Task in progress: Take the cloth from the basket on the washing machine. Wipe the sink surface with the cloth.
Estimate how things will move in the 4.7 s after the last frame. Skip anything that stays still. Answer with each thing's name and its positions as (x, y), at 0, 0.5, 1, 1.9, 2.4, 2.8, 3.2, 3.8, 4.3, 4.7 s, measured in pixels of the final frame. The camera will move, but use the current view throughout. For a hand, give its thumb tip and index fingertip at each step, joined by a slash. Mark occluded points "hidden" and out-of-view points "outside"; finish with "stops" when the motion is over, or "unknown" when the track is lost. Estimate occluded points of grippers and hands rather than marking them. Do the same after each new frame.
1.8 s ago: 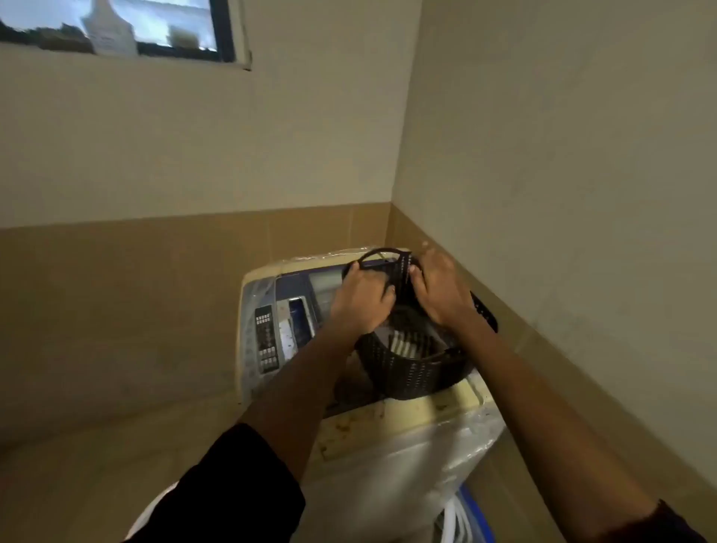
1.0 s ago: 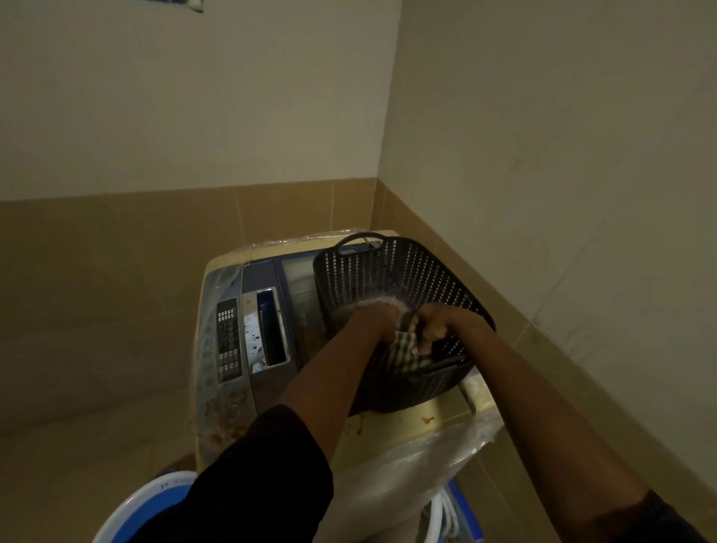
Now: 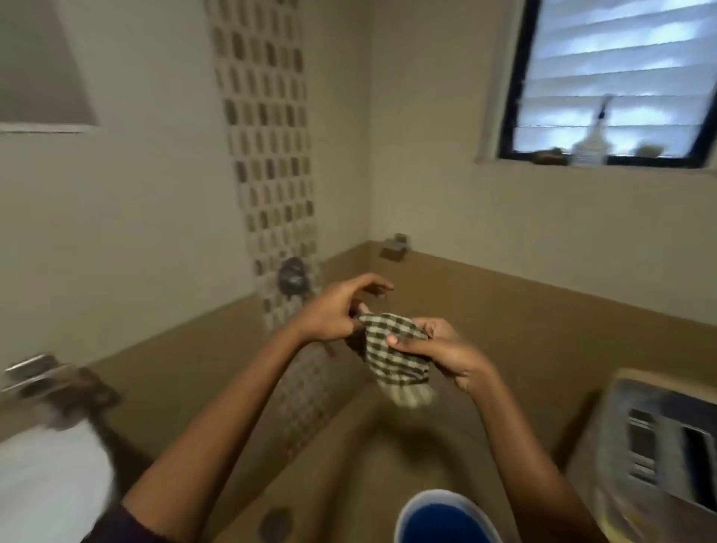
green checked cloth: (398, 356) outside outside outside outside outside outside outside outside (76, 498)
left hand: (362, 324)/(390, 292) outside outside outside outside outside outside outside outside outside
right hand: (388, 346)/(386, 339) outside outside outside outside outside outside outside outside (62, 506)/(70, 494)

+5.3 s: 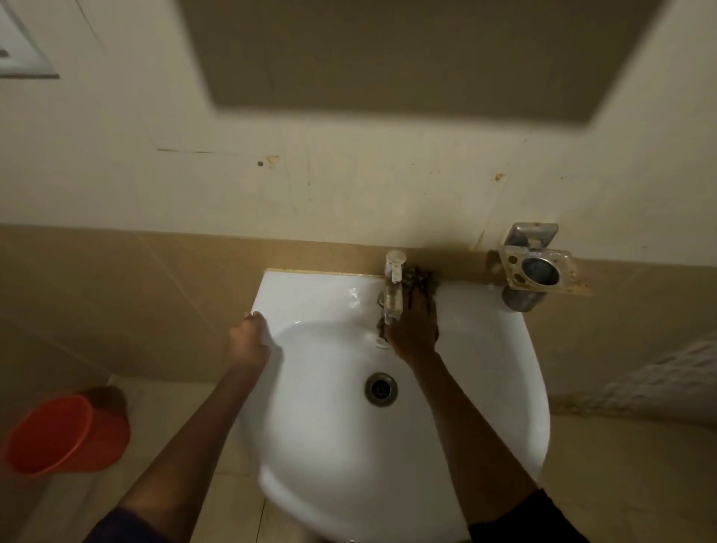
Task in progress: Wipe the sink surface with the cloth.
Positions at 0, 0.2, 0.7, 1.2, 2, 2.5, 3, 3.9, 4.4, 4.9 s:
green checked cloth: (417, 293) (417, 302) (353, 335) (276, 405) (406, 362) (506, 412) (368, 471) (359, 382) (405, 478) (314, 478)
left hand: (255, 346)/(259, 333) (256, 346)/(259, 332) (262, 328)/(263, 328) (282, 329)/(279, 318) (284, 329)/(282, 317) (284, 332)/(279, 319) (284, 328)/(281, 315) (284, 323)/(281, 312) (283, 322)/(281, 320) (303, 320)/(299, 330)
right hand: (384, 328)/(400, 300) (402, 329)/(408, 297) (320, 347)/(354, 319) (264, 425)/(270, 388) (399, 388)/(398, 387) (481, 424)/(479, 407) (379, 481)/(358, 446) (341, 401)/(348, 361) (408, 489)/(375, 465) (331, 492)/(301, 471)

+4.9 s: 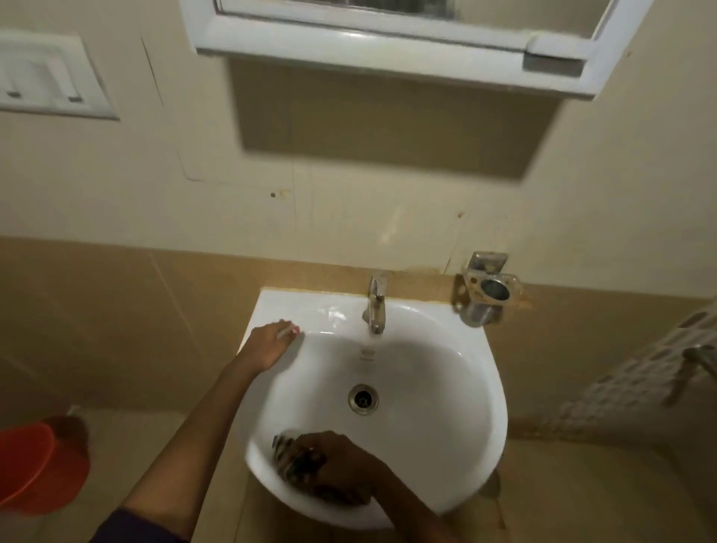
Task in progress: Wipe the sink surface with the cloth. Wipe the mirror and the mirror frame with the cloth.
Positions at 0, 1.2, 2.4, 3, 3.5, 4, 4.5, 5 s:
green checked cloth: (308, 467) (433, 313) outside hidden hidden hidden hidden hidden
left hand: (302, 326)/(296, 338) (449, 319)/(447, 274) (363, 92)/(361, 90) unknown
right hand: (324, 478)/(296, 462) (455, 296)/(450, 278) (607, 19)/outside unknown

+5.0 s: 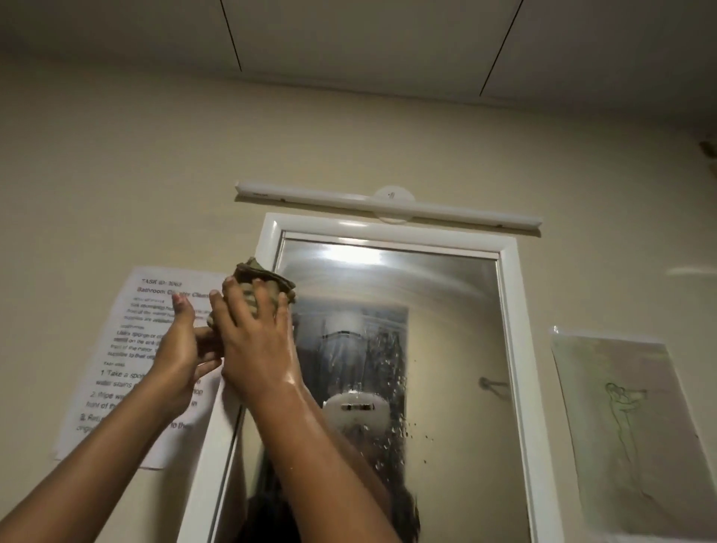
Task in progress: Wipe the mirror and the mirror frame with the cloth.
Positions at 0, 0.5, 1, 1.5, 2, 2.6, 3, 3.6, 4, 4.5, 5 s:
green checked cloth: (255, 293) (549, 410) (256, 344) (514, 416) (470, 501) outside outside outside outside outside outside
left hand: (189, 294)/(233, 326) (228, 308)/(238, 336) (212, 320)/(234, 346) (241, 394)/(229, 356) (256, 395)/(257, 366) (259, 405)/(256, 374) (268, 421)/(264, 386) (272, 497)/(267, 437) (277, 499)/(267, 443) (269, 525)/(261, 467) outside
right hand: (227, 335)/(219, 287) (509, 428)/(532, 376) (218, 410)/(219, 344) (478, 452)/(475, 392) (398, 500)/(443, 449) outside/(343, 541) outside outside outside outside outside

